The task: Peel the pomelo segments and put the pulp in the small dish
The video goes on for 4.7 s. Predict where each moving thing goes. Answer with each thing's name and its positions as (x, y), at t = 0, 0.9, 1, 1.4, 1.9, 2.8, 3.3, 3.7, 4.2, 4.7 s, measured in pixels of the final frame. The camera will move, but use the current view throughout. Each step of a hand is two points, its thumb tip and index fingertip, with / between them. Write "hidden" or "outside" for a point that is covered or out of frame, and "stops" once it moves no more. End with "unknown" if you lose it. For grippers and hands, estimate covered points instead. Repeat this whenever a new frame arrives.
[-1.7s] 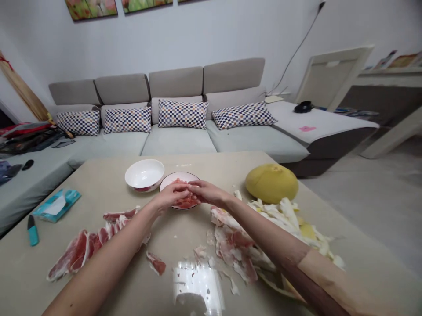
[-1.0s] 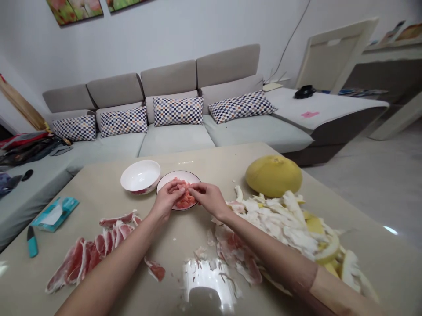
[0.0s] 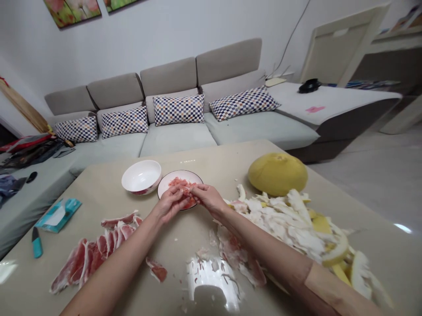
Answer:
chunk of pink pomelo pulp: (187, 191) (184, 191) (183, 190) (186, 193) (186, 193) (186, 194) (177, 195) (175, 195) stops
left hand: (186, 190)/(187, 183) (184, 190)/(182, 184) (183, 190)/(182, 185) (187, 195)/(186, 187) (185, 193)/(182, 191) (184, 186)/(183, 187) (176, 186)/(178, 185) (172, 184)/(178, 184) (178, 187)/(177, 178) (177, 179)/(180, 176)
right hand: (191, 191)/(192, 196) (187, 189)/(185, 194) (186, 190)/(183, 191) (188, 196)/(189, 200) (189, 194)/(191, 199) (191, 191)/(191, 196) (199, 194)/(195, 193) (228, 216)/(223, 212) (189, 195)/(188, 194) (172, 190)/(174, 192)

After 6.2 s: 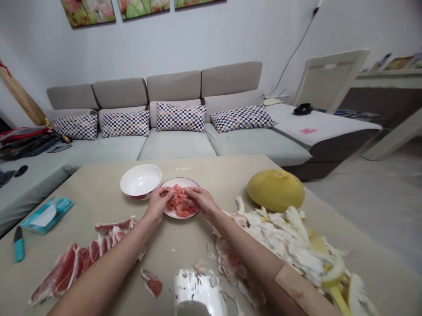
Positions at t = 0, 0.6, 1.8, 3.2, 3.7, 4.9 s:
chunk of pink pomelo pulp: (171, 193) (186, 197) (177, 197) (189, 202) (188, 203) (179, 196)
left hand: (177, 190)/(174, 193) (187, 197)/(188, 197) (181, 194)/(180, 197) (187, 205)/(188, 203) (185, 205)/(188, 206) (179, 197)/(183, 194)
right hand: (184, 189)/(185, 192) (188, 193)/(186, 195) (186, 194)/(185, 194) (194, 201)/(189, 199) (192, 202)/(188, 204) (188, 201)/(187, 202)

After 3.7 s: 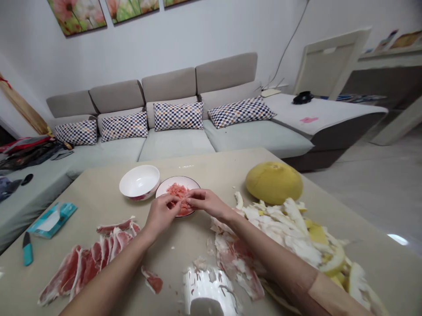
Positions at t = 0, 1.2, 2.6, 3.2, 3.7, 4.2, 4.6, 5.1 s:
chunk of pink pomelo pulp: (183, 201) (175, 194) (183, 196) (179, 197) (175, 195) (179, 197) (168, 191) (180, 199)
left hand: (181, 203)/(184, 204) (175, 195)/(179, 192) (181, 196)/(184, 193) (177, 197)/(179, 200) (173, 195)/(178, 194) (178, 195)/(179, 198) (172, 191)/(172, 195) (178, 199)/(179, 200)

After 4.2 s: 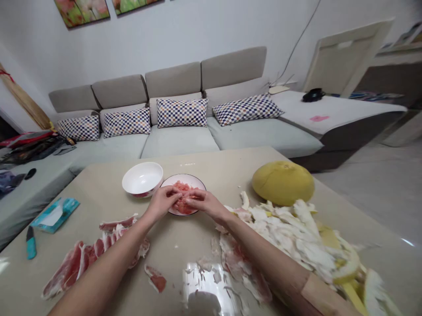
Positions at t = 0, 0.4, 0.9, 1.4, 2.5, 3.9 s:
small pomelo segment with membrane: (156, 279) (156, 279) (156, 279) (156, 279) (156, 279) (161, 290)
chunk of pink pomelo pulp: (184, 196) (172, 189) (184, 197) (184, 199) hidden hidden
left hand: (182, 194)/(183, 197) (177, 189)/(176, 193) (182, 197)/(184, 199) (182, 200)/(186, 202) (175, 199)/(180, 197) (156, 298)/(162, 277)
right hand: (186, 200)/(184, 198) (186, 202)/(186, 203) (188, 198)/(187, 197) (187, 200)/(186, 199) (190, 196)/(183, 195) outside/(161, 290)

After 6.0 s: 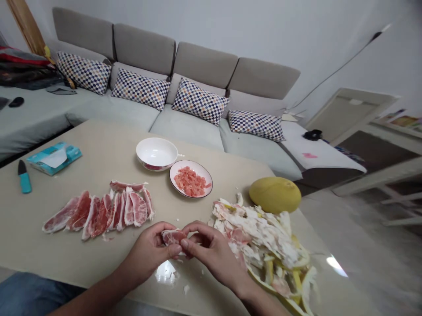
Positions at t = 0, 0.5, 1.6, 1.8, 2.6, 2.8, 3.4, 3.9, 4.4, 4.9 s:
small pomelo segment with membrane: (173, 238) (172, 234) (174, 243) (172, 237) (175, 237) (174, 234) (176, 238) (176, 240) (174, 238) (166, 224)
left hand: (184, 247)/(179, 237) (180, 239)/(176, 228) (172, 248)/(183, 244) (174, 242)/(178, 239) (179, 241)/(176, 233) (179, 239)/(174, 231) (181, 244)/(175, 234) (179, 245)/(174, 235) (177, 242)/(172, 234) (169, 225)/(168, 221)
right hand: (181, 240)/(181, 237) (191, 231)/(184, 227) (189, 235)/(185, 238) (196, 223)/(195, 227) (188, 232)/(185, 230) (191, 231)/(187, 226) (187, 237)/(185, 234) (192, 240)/(186, 236) (194, 233)/(191, 228) (195, 176)/(194, 175)

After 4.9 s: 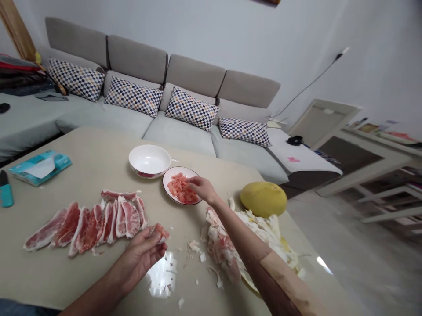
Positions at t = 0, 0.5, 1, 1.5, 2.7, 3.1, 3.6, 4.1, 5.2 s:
small pomelo segment with membrane: (159, 233) (165, 239) (162, 239) (163, 238) (178, 258) (176, 262) (175, 261) (168, 250) (174, 249)
left hand: (162, 235)/(161, 231) (169, 246)/(169, 237) (168, 246)/(167, 238) (168, 243)/(168, 230) (176, 260)/(181, 246) (173, 259)/(177, 248) (173, 259)/(178, 250) (168, 251)/(170, 240) (179, 266)/(176, 234)
right hand: (188, 183)/(187, 182) (180, 248)/(178, 241) (183, 235)/(182, 243) (187, 190)/(184, 191) (185, 263)/(181, 259) (187, 278)/(177, 271) (186, 273)/(180, 270) (180, 264)/(179, 265) (183, 264)/(180, 267)

